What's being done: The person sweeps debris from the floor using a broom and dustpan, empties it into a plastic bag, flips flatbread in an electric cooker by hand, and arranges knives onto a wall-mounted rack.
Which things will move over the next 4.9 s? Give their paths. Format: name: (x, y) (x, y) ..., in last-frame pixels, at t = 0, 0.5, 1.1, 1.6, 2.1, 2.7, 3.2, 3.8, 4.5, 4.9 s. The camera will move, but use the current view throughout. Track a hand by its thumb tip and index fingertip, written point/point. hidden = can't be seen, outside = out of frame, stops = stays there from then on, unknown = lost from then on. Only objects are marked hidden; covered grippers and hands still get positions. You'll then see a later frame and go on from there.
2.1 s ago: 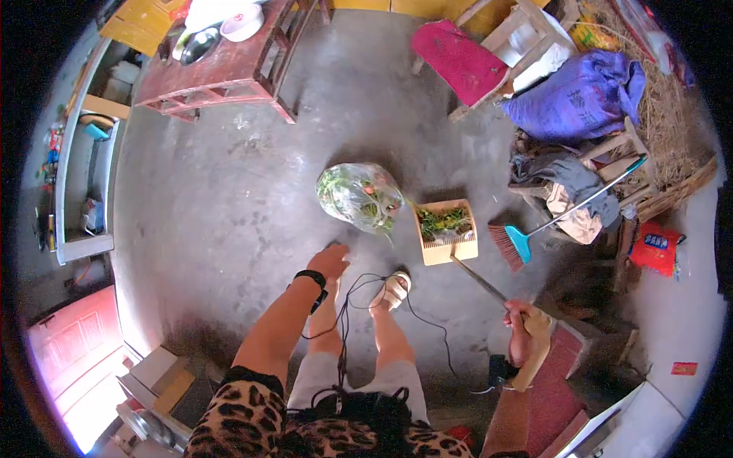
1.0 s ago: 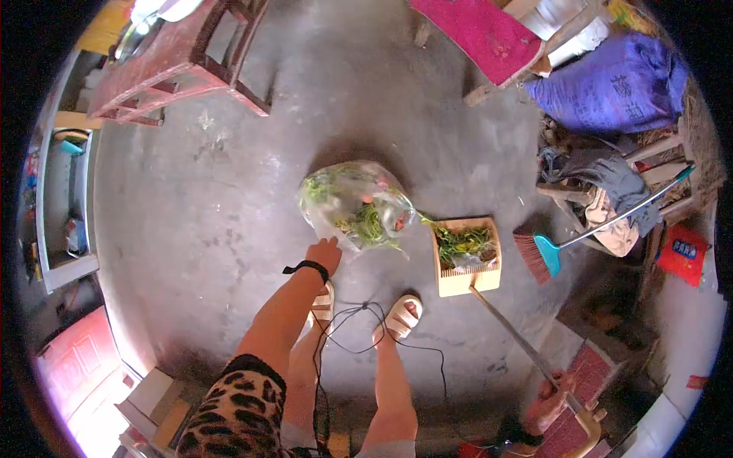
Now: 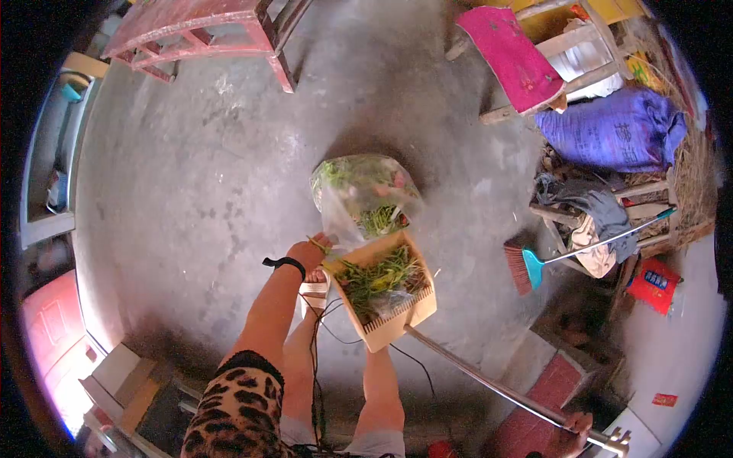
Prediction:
clear plastic bag of scraps: (365, 198) (358, 192) (348, 190) (351, 185) (368, 184) (361, 189) (362, 191) (358, 189) (338, 195) (328, 196)
long-handled orange dustpan: (383, 290) (390, 253) (363, 240) (374, 224) (393, 231) (391, 222) (388, 227) (378, 227) (305, 235) (267, 232)
pile of green vegetable scraps: (381, 282) (391, 242) (376, 228) (379, 217) (388, 219) (390, 214) (384, 221) (380, 220) (352, 223) (338, 221)
left hand: (321, 252)/(327, 241) (323, 257)/(326, 252) (347, 260)/(350, 257) (327, 222)/(323, 213) (344, 188)/(348, 180) (379, 247)/(374, 248) (346, 243)/(342, 236) (336, 243)/(337, 239) (333, 254)/(331, 252) (328, 256)/(318, 250)
right hand: (589, 424)/(581, 424) (594, 369)/(586, 377) (588, 326)/(579, 342) (548, 341)/(546, 350) (573, 346)/(565, 358) (569, 333)/(564, 348) (563, 336)/(554, 351) (562, 342)/(556, 356) (568, 280)/(552, 301) (509, 111)/(504, 171)

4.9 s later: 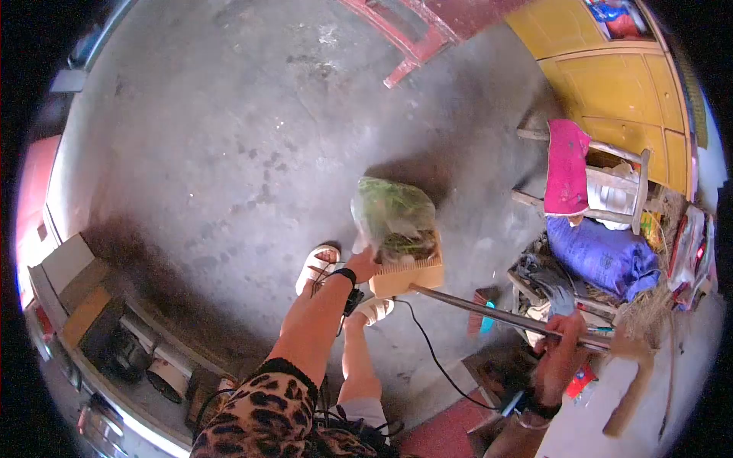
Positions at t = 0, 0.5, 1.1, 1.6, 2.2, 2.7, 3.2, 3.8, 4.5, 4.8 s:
clear plastic bag of scraps: (394, 211) (392, 213) (391, 218) (393, 216) (403, 213) (420, 198) (394, 193) stops
long-handled orange dustpan: (405, 263) (406, 275) (406, 299) (428, 313) (466, 346) (467, 356) (456, 335) (450, 344) (479, 344) (491, 336)
left hand: (381, 264)/(369, 253) (378, 262)/(369, 253) (370, 270)/(362, 258) (379, 255)/(380, 240) (419, 225)/(408, 220) (416, 218)/(417, 209) (391, 254)/(389, 244) (343, 384)/(331, 367) outside outside
right hand: (576, 312)/(561, 323) (580, 321)/(560, 330) (571, 344)/(553, 356) (571, 423)/(556, 426) outside (525, 449)/(521, 446) (505, 432)/(502, 431) (505, 429)/(505, 426) (544, 424)/(548, 420) (570, 416)/(572, 413)

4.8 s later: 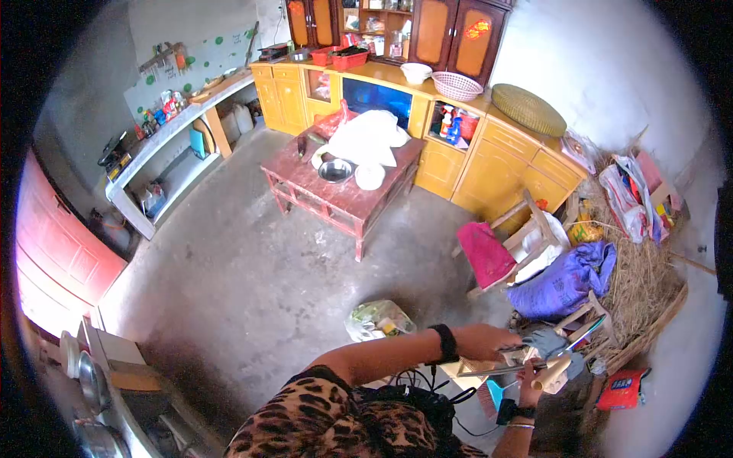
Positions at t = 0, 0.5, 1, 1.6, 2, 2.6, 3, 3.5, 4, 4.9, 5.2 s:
long-handled orange dustpan: (464, 373) (464, 343) (456, 342) (448, 336) (448, 336) hidden hidden hidden hidden hidden hidden
left hand: (504, 356)/(517, 338) (310, 277)/(306, 271) (283, 397)/(281, 401) (262, 385)/(262, 382) (225, 394)/(227, 395) (200, 364)/(200, 365) (182, 299)/(183, 301) (179, 261)/(180, 263) (171, 194)/(172, 195) (169, 164)/(169, 164) (170, 158)/(170, 158)
right hand: (528, 359)/(533, 358) (531, 334)/(533, 334) (501, 334)/(498, 338) (423, 309)/(423, 319) (394, 306)/(393, 319) (327, 252)/(326, 260) (304, 203)/(304, 208) (249, 159)/(250, 163) (235, 122)/(236, 123) (224, 97)/(226, 98) (214, 92)/(216, 91)

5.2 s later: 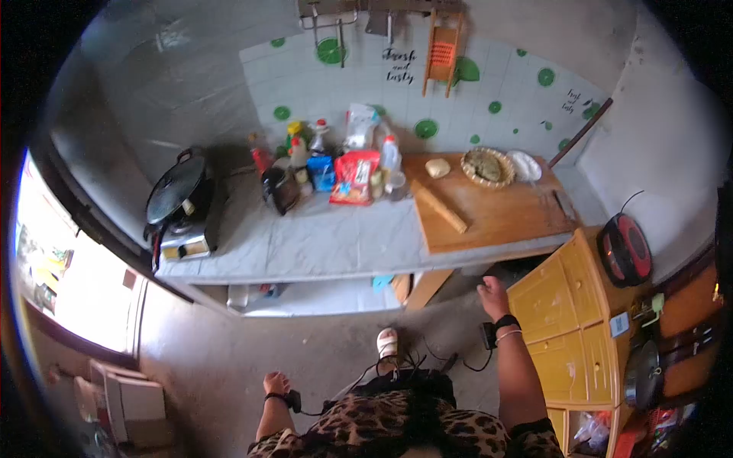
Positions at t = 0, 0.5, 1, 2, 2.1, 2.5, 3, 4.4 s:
straw hand brush: (440, 206) (432, 200) (440, 200) (443, 211) (459, 179) (511, 174) (549, 185) (469, 218)
left hand: (281, 369)/(282, 370) (290, 327)/(292, 330) (309, 341)/(303, 342) (342, 321)/(338, 322) (345, 321)/(341, 323) (347, 326)/(347, 327) (361, 314)/(360, 316) (368, 330)/(365, 331)
right hand: (479, 282)/(484, 276) (446, 226)/(457, 212) (463, 232)/(471, 223) (499, 204)/(490, 197) (511, 188)/(505, 185) (516, 196)/(512, 195) (539, 204)/(538, 205) (537, 226)/(540, 228)

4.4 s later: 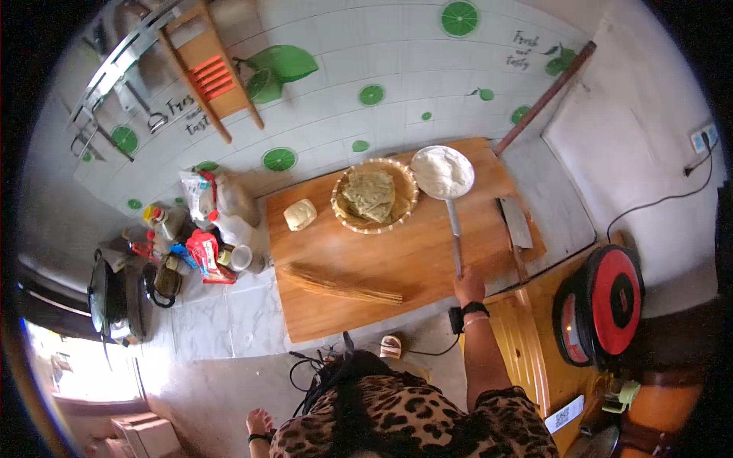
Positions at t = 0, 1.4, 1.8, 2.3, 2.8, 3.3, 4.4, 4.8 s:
slim metal utensil: (457, 254) (399, 208) (398, 213) (398, 213) (398, 213) hidden hidden hidden
wooden-handled cleaver: (517, 228) (517, 228) (517, 228) (516, 227) (519, 226) (409, 214) hidden hidden
left hand: (262, 405)/(262, 404) (246, 376)/(246, 375) (224, 342)/(221, 338) (206, 334)/(205, 327) (213, 371)/(212, 369) (199, 333)/(178, 309) (153, 367)/(133, 357) (196, 378)/(180, 378)
right hand: (457, 274)/(464, 275) (410, 215)/(417, 212) (440, 284)/(442, 287) (495, 259)/(509, 255) (497, 237)/(508, 235) (433, 282)/(436, 254) unknown

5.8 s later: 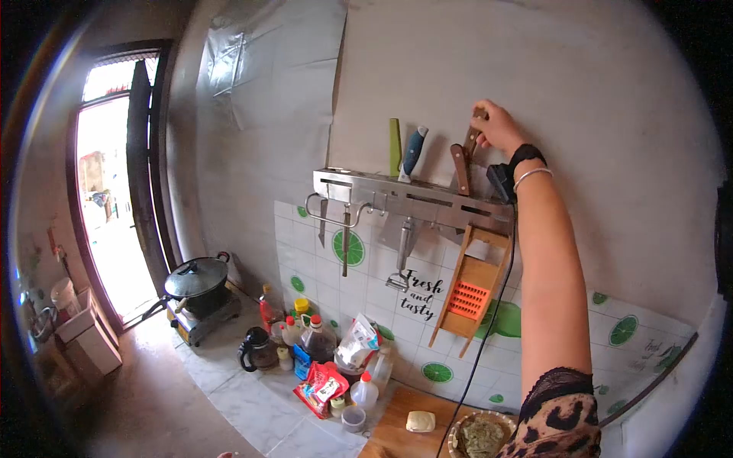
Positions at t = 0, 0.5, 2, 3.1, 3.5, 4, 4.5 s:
wooden-handled cleaver: (464, 172) (469, 200) hidden hidden hidden hidden hidden
left hand: outside/(229, 454) outside/(242, 446) outside unknown
right hand: (472, 115)/(475, 108) (498, 145)/(496, 143) unknown

